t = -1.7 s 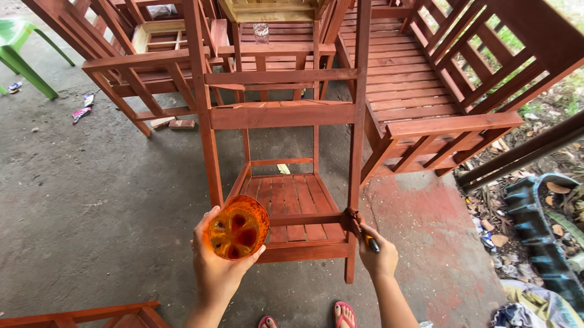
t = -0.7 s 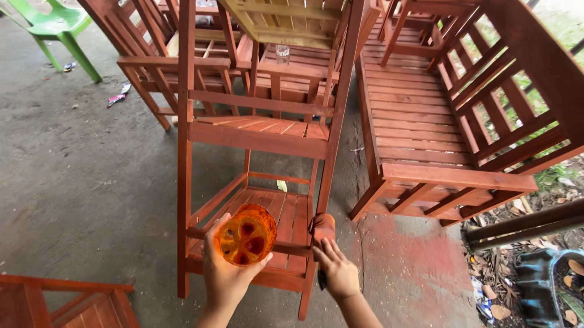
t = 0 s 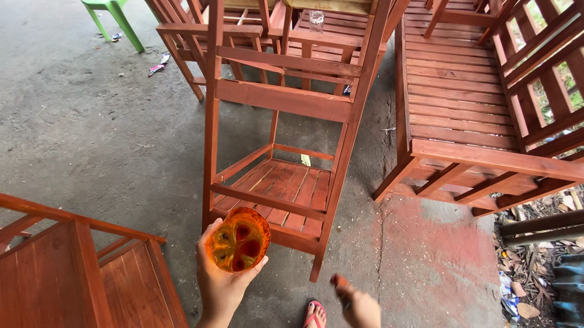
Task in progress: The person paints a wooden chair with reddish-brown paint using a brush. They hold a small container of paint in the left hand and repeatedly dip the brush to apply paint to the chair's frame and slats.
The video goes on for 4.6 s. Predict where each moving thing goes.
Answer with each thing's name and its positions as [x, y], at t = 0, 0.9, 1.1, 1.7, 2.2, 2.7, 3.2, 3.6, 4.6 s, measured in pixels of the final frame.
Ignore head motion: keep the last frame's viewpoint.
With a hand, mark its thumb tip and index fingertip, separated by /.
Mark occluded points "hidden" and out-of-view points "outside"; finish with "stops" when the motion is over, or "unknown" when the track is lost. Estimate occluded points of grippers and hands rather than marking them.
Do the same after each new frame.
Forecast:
orange-stained plastic paint cup: [239, 241] [274, 262] [282, 257] [258, 241] [231, 313] [239, 292] [250, 290] [233, 314] [256, 245]
paintbrush with yellow and black handle: [347, 295] [344, 285] [308, 278] [331, 223] [303, 257] [320, 215] [324, 222] [317, 271] [347, 146]
left hand: [264, 257]/[217, 224] [299, 276]/[249, 241] [298, 270]/[255, 241] [282, 250]/[234, 232] [256, 318]/[198, 316] [264, 297]/[206, 294] [276, 300]/[220, 286] [259, 326]/[204, 308] [283, 257]/[230, 236]
right hand: [336, 288]/[334, 284] [344, 304]/[333, 273] [317, 295]/[293, 268] [335, 232]/[326, 213] [299, 261]/[297, 251] [319, 219]/[314, 216] [329, 224]/[315, 223] [322, 280]/[308, 272] [345, 147]/[346, 137]

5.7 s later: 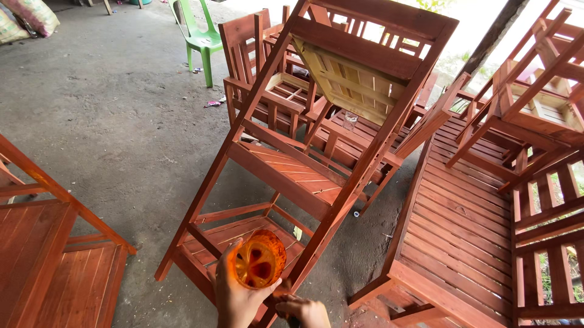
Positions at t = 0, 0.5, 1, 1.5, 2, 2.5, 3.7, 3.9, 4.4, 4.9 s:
orange-stained plastic paint cup: [258, 260] [273, 236] [289, 200] [247, 203] [231, 214] [242, 226] [259, 198] [262, 198] [287, 187] [276, 200]
paintbrush with yellow and black handle: [287, 305] [371, 169] [410, 74] [403, 111] [340, 181] [255, 150] [299, 185] [311, 184] [324, 178] [352, 187]
left hand: [277, 281]/[236, 242] [295, 254]/[254, 217] [312, 216]/[269, 187] [273, 212]/[227, 195] [255, 224]/[212, 207] [265, 241]/[215, 219] [278, 213]/[237, 186] [278, 207]/[245, 178] [303, 204]/[272, 170] [294, 213]/[256, 190]
right hand: [285, 309]/[280, 305] [372, 175]/[369, 160] [405, 79]/[410, 68] [409, 126]/[405, 119] [339, 188]/[332, 179] [256, 159]/[250, 152] [304, 194]/[293, 181] [308, 191]/[300, 178] [323, 185]/[315, 171] [352, 191]/[346, 181]

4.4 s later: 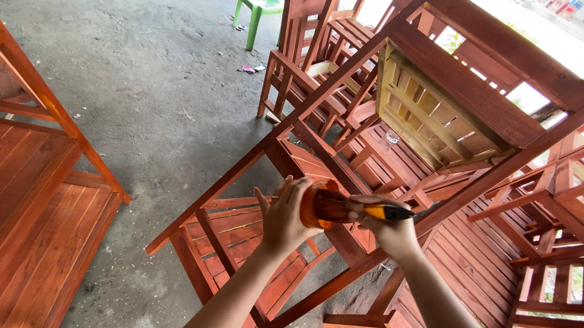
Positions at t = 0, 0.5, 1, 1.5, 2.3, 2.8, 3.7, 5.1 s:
orange-stained plastic paint cup: [318, 204] [298, 208] [261, 215] [274, 212] [285, 216] [254, 223] [262, 217] [284, 208]
paintbrush with yellow and black handle: [361, 209] [383, 225] [312, 209] [354, 275] [387, 294] [294, 165] [283, 167] [383, 229]
left hand: [328, 227]/[310, 182] [312, 228]/[282, 192] [281, 231]/[241, 199] [296, 231]/[254, 198] [304, 235]/[266, 201] [275, 244]/[233, 211] [280, 235]/[238, 200] [303, 229]/[266, 193]
right hand: [358, 216]/[354, 197] [382, 229]/[378, 215] [309, 215]/[300, 210] [368, 277]/[356, 278] [394, 311]/[374, 303] [298, 171]/[294, 160] [290, 180]/[280, 177] [390, 243]/[374, 234]

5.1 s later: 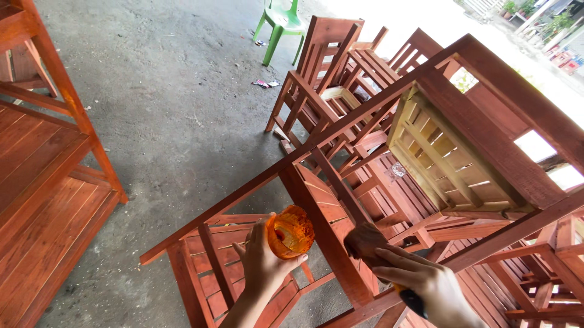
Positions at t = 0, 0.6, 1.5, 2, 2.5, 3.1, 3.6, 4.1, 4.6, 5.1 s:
orange-stained plastic paint cup: [289, 233] [281, 225] [289, 230] [320, 240] [325, 246] [322, 249] [305, 250] [310, 248] [298, 244] [286, 240]
paintbrush with yellow and black handle: [386, 268] [309, 175] [319, 191] [399, 307] [438, 324] outside [388, 251] [393, 253] [383, 242] [367, 223]
left hand: [305, 257]/[273, 216] [296, 248]/[262, 207] [305, 255]/[273, 209] [333, 267]/[305, 219] [337, 274]/[311, 224] [333, 278]/[309, 227] [318, 278]/[294, 231] [323, 272]/[302, 229] [310, 270]/[287, 226] [300, 262]/[274, 220]
right hand: [392, 283]/[376, 272] [317, 187]/[305, 185] [323, 200]/[312, 197] [415, 326]/[391, 311] outside/[431, 311] outside/[406, 318] [382, 251]/[383, 244] [387, 249]/[387, 243] [378, 236]/[379, 235] [361, 218]/[362, 215]

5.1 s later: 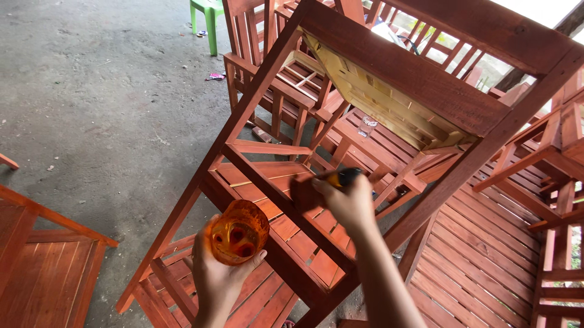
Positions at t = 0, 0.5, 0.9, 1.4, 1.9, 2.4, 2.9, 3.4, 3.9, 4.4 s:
orange-stained plastic paint cup: [239, 233] [225, 234] [220, 237] [212, 239] [210, 239] [213, 236] [228, 227] [188, 242] [168, 249] [174, 247]
paintbrush with yellow and black handle: [324, 185] [313, 173] [275, 153] [273, 147] [271, 141] [266, 144] [319, 177] [250, 185] [243, 177] [252, 183]
left hand: [262, 250]/[219, 218] [251, 250]/[207, 219] [245, 252]/[196, 225] [239, 253]/[187, 227] [236, 255]/[185, 227] [240, 251]/[188, 222] [253, 243]/[204, 212] [217, 255]/[162, 230] [197, 263]/[136, 238] [202, 263]/[142, 236]
right hand: [316, 182]/[318, 179] [306, 169]/[310, 168] [268, 149]/[270, 147] [275, 139]/[280, 143] [271, 133]/[277, 138] [264, 133]/[262, 139] [308, 175]/[313, 178] [242, 182]/[247, 169] [243, 175]/[247, 171] [255, 182]/[248, 177]

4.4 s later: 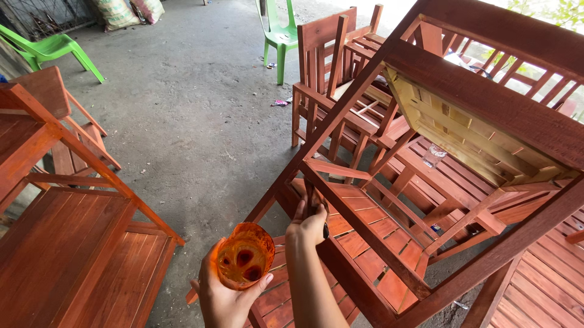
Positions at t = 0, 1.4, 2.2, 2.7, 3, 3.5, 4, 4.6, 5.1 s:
orange-stained plastic paint cup: [245, 256] [252, 258] [248, 256] [256, 192] [254, 196] [246, 197] [256, 202] [266, 201] [308, 206]
paintbrush with yellow and black handle: [315, 205] [308, 193] [310, 193] [315, 200] [310, 193] [314, 180] [309, 178] [312, 188] [364, 237]
left hand: [267, 276]/[220, 242] [275, 279]/[231, 243] [274, 274]/[227, 239] [281, 208]/[238, 181] [278, 214]/[235, 187] [272, 213]/[227, 186] [280, 220]/[239, 192] [290, 221]/[250, 191] [331, 227]/[295, 191]
right hand: [318, 204]/[312, 199] [309, 190]/[307, 187] [308, 188]/[309, 184] [316, 193]/[318, 188] [309, 186]/[308, 180] [309, 177]/[313, 166] [306, 184]/[303, 169] [310, 193]/[304, 182] [369, 242]/[360, 232]

